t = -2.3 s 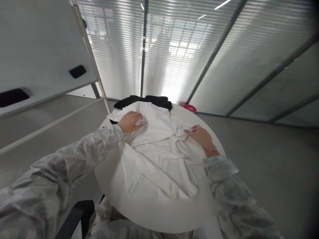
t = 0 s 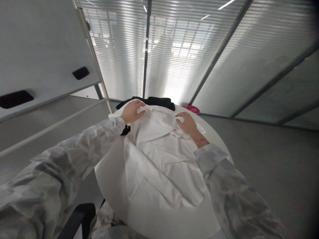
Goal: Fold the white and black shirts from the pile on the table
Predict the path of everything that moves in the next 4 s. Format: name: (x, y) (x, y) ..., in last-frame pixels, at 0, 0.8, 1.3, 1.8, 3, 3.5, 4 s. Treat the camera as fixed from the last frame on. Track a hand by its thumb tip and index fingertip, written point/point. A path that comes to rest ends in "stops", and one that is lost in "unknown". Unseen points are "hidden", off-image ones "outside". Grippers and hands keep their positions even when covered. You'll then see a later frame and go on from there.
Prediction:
left hand: (145, 111)/(146, 107) (131, 167)/(127, 165) (140, 136)/(140, 130) (138, 113)/(140, 105) (136, 107)/(134, 103) (122, 106)/(119, 107) (128, 106)/(126, 105)
right hand: (178, 120)/(175, 118) (177, 152)/(178, 154) (192, 137)/(190, 136) (196, 131)/(196, 130) (175, 123)/(176, 118) (186, 127)/(190, 121) (167, 125)/(168, 116)

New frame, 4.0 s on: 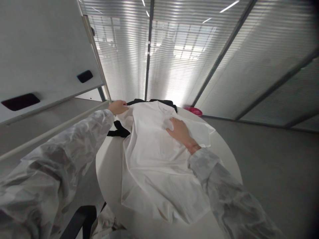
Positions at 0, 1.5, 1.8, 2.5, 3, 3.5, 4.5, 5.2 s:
left hand: (129, 109)/(127, 108) (145, 105)/(143, 105) (147, 109)/(148, 108) (141, 107)/(140, 109) (141, 106)/(140, 110) (140, 106)/(139, 109) (144, 110)/(141, 111) (146, 123)/(140, 124)
right hand: (168, 128)/(170, 119) (152, 135)/(153, 140) (161, 135)/(166, 137) (147, 132)/(153, 125) (153, 129)/(158, 125) (166, 128)/(165, 127) (170, 127)/(173, 120) (137, 147)/(134, 141)

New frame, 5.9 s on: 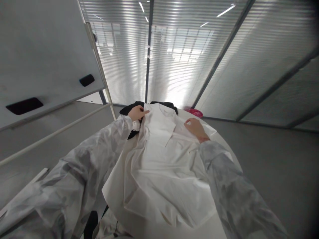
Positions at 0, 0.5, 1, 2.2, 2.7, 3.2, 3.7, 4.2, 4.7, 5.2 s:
white T-shirt: (163, 158) (163, 156) (165, 154) (167, 152) stops
left hand: (150, 112)/(145, 111) (147, 106)/(145, 107) (149, 108)/(148, 106) (139, 152)/(135, 151) (132, 149)/(128, 148) (130, 143)/(126, 143) (143, 145)/(136, 146) (149, 155)/(147, 155) (154, 153)/(153, 154) (145, 140)/(140, 140)

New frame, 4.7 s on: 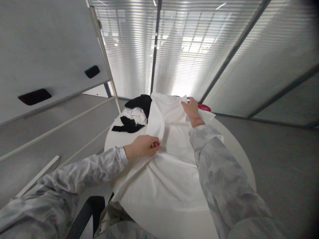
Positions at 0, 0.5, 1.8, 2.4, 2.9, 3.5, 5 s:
left hand: (159, 148)/(158, 148) (149, 134)/(145, 134) (150, 130)/(145, 126) (145, 155)/(142, 149) (152, 121)/(146, 119) (151, 109)/(150, 109) (171, 106)/(167, 115)
right hand: (182, 102)/(185, 99) (159, 140)/(161, 141) (178, 146)/(176, 144) (207, 162)/(209, 163) (204, 133)/(208, 130) (214, 130)/(215, 128) (172, 120)/(172, 116)

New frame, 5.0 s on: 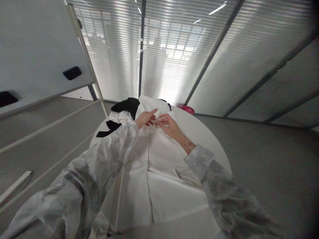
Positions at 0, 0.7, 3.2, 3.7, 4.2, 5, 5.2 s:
white T-shirt: (159, 152) (157, 154) (159, 143) (157, 146) stops
left hand: (159, 109)/(155, 118) (153, 111)/(150, 114) (143, 94)/(140, 94) (148, 121)/(147, 118) (169, 168)/(172, 159) (170, 148)/(175, 139) (169, 140)/(174, 138)
right hand: (160, 123)/(159, 119) (166, 114)/(166, 113) unknown

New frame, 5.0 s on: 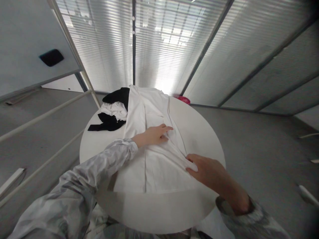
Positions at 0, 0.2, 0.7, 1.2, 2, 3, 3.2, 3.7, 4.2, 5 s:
left hand: (167, 139)/(172, 130) (166, 131)/(170, 129) (166, 125)/(167, 124) (155, 112)/(154, 114) (136, 112)/(129, 109) (135, 119)/(133, 115) (144, 112)/(141, 109) (150, 97)/(144, 102) (146, 84)/(144, 86) (157, 108)/(152, 112)
right hand: (189, 167)/(186, 162) (192, 168)/(191, 167) (182, 176)/(182, 177) (178, 133)/(178, 135) (175, 117)/(176, 118) (175, 123)/(175, 121) (174, 123)/(174, 123) (175, 123)/(174, 122) (173, 122)/(172, 118) (169, 126)/(171, 117)

